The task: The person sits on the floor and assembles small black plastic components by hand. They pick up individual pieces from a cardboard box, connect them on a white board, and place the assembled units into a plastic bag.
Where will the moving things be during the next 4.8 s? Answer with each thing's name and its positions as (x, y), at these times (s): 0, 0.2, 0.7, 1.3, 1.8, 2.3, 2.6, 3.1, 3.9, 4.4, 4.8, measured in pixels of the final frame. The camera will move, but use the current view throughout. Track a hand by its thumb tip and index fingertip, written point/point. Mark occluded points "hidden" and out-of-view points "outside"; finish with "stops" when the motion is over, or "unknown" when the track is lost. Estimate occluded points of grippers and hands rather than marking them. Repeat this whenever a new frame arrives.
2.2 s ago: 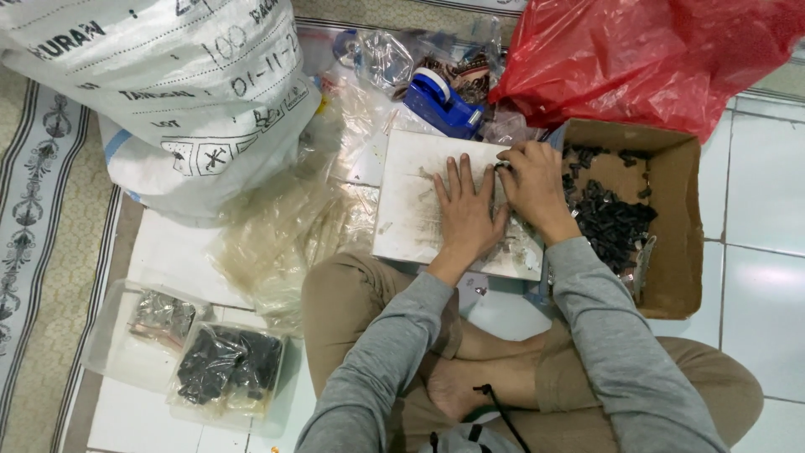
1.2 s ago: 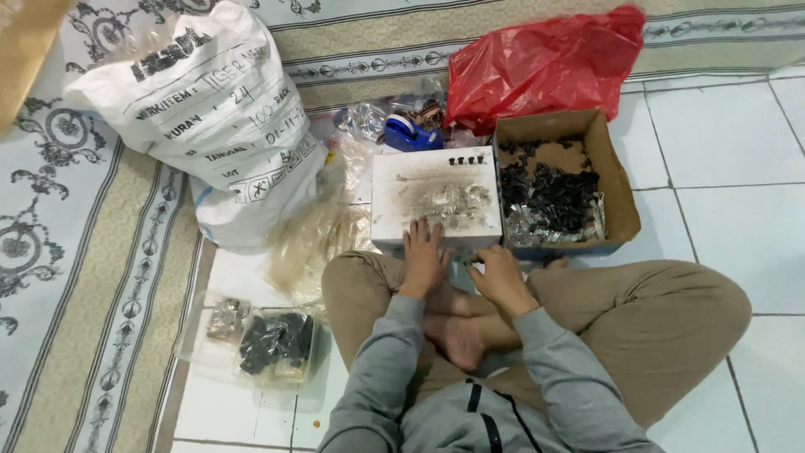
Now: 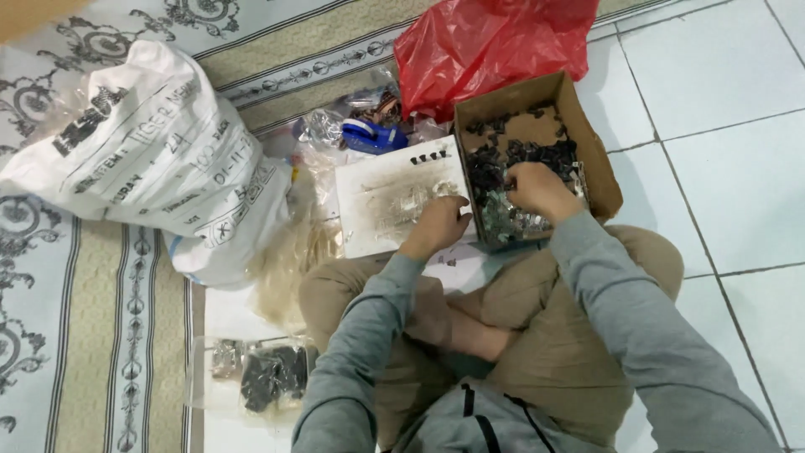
small black plastic component: hidden hidden hidden (460, 174) (466, 168) (457, 176) (458, 174) (454, 179) (449, 159) (449, 161) (444, 155)
left hand: (468, 215)/(468, 203) (464, 202)/(468, 194) (460, 189)/(465, 182) (463, 176)/(465, 152) (467, 167)/(470, 151) (461, 173)/(468, 161) (461, 173)/(467, 161) (461, 176)/(464, 167) (441, 163)/(445, 157) (447, 162)/(448, 155) (440, 158)/(439, 152)
right hand: (510, 202)/(509, 192) (505, 184)/(502, 179) (489, 187)/(488, 172) (497, 179)/(500, 178) (496, 162)/(497, 164) (525, 183)/(528, 182) (512, 172)/(513, 167) (514, 164)/(515, 163) (457, 162)/(456, 158) (455, 162)/(452, 162) (449, 156)/(448, 154)

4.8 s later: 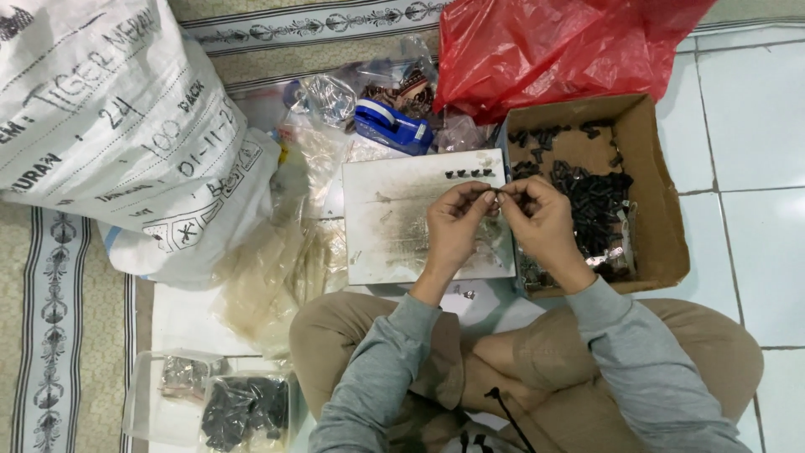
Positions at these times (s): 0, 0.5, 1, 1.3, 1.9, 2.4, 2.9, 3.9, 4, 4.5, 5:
small black plastic component: (496, 191) (497, 192) (499, 194) (498, 195) (499, 191) (497, 197) (489, 211) (436, 175) stops
left hand: (489, 193)/(487, 184) (488, 198)/(489, 186) (491, 196)/(494, 187) (490, 197)/(492, 189) (489, 195)/(492, 187) (492, 200)/(493, 191) (485, 217)/(485, 209) (436, 201)/(426, 177) (439, 200)/(429, 176) (468, 189)/(462, 196) (539, 241)/(531, 242)
right hand: (503, 195)/(501, 191) (509, 195)/(504, 192) (511, 195)/(505, 193) (510, 195)/(504, 195) (509, 195)/(503, 184) (503, 199)/(499, 191) (494, 220)/(489, 210) (446, 176)/(446, 172) (445, 177)/(445, 172) (563, 163)/(569, 158) (572, 203)/(565, 193)

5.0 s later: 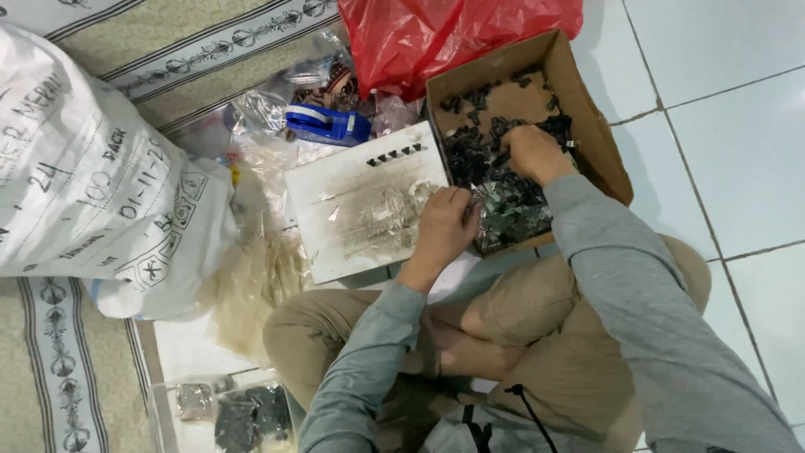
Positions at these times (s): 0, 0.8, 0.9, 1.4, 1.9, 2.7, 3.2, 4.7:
left hand: (477, 206)/(469, 209) (476, 188)/(473, 185) (477, 189)/(475, 178) (476, 184)/(475, 171) (466, 179)/(465, 182) (496, 156)/(497, 160) (497, 155)/(499, 156) (384, 184)/(385, 171)
right hand: (515, 160)/(509, 151) (498, 154)/(500, 149) (506, 149)/(505, 149) (481, 172)/(481, 168) (480, 168)/(484, 165) (526, 160)/(528, 160) (520, 152)/(519, 165) (402, 172)/(402, 176)

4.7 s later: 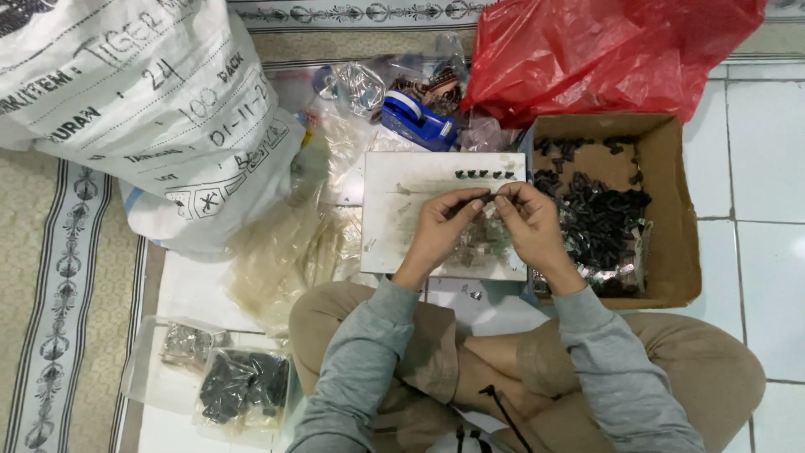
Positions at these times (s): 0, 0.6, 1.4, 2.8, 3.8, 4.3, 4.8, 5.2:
small black plastic component: (488, 198) (489, 202) (485, 216) (450, 174) stops
left hand: (484, 201)/(488, 189) (483, 199)/(489, 189) (479, 223)/(485, 216) (451, 214)/(435, 179) (456, 221)/(439, 192) (549, 244)/(548, 240) (551, 195)/(552, 197) (550, 196)/(548, 197)
right hand: (499, 195)/(496, 198) (497, 200)/(492, 205) (487, 224)/(486, 219) (455, 179)/(458, 171) (584, 252)/(597, 239) (595, 222)/(597, 211) (587, 211)/(581, 201) (590, 211)/(585, 203)

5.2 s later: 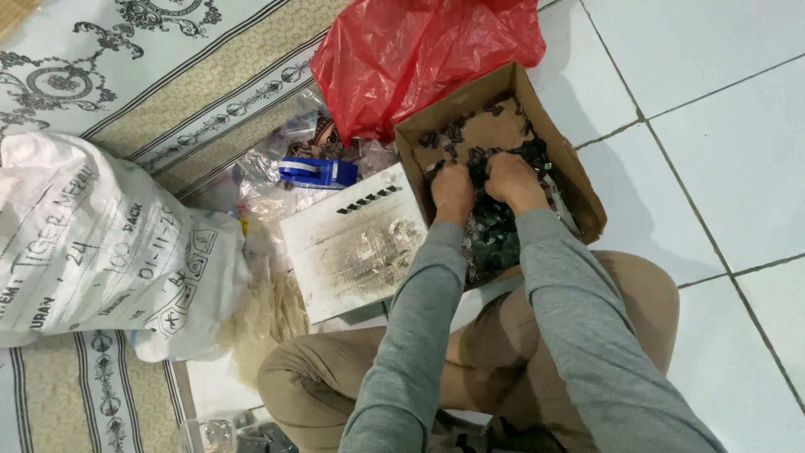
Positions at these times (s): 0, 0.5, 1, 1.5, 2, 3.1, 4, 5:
small black plastic component: hidden hidden hidden hidden (378, 232) (367, 244) (367, 241) (376, 240)
left hand: (460, 182)/(459, 185) (480, 171)/(484, 172) (481, 166)/(476, 175) (477, 164)/(475, 158) (372, 237)/(375, 227) (368, 244)/(368, 236) stops
right hand: (491, 184)/(490, 176) (493, 166)/(492, 166) (506, 170)/(503, 179) (512, 149)/(509, 155) (388, 230)/(386, 233) (369, 238)/(367, 246) (369, 246)/(367, 236) (384, 239)/(382, 238)

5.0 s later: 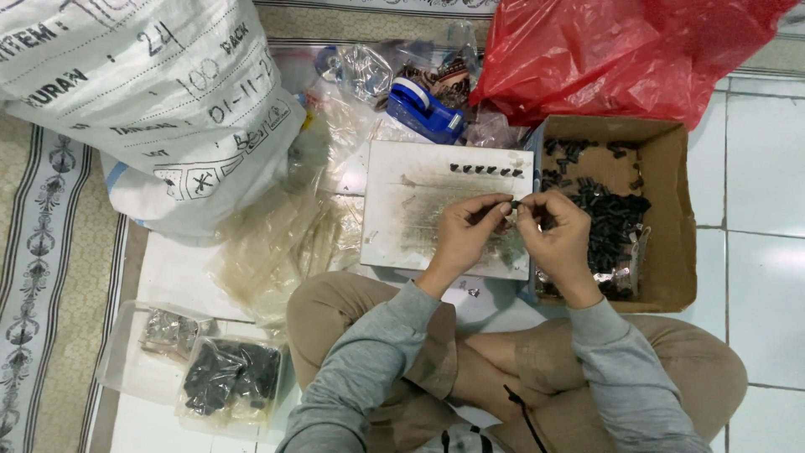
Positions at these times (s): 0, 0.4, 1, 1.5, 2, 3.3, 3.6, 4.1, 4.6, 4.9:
small black plastic component: (514, 204) (508, 200) (507, 204) (502, 203) (483, 188) (448, 162) stops
left hand: (505, 204)/(508, 197) (497, 199)/(503, 196) (499, 204)/(502, 199) (495, 200)/(498, 196) (451, 207)/(442, 179) (464, 192)/(450, 178) (531, 225)/(539, 214) (538, 169)/(538, 166) (547, 168)/(547, 166) (588, 166)/(584, 158)
right hand: (522, 207)/(521, 205) (514, 205)/(518, 194) (508, 208)/(506, 200) (506, 208)/(500, 198) (490, 191)/(490, 183) (603, 186)/(609, 183) (584, 241)/(598, 232) (597, 209)/(595, 216) (576, 202)/(570, 210) (567, 197)/(563, 204)

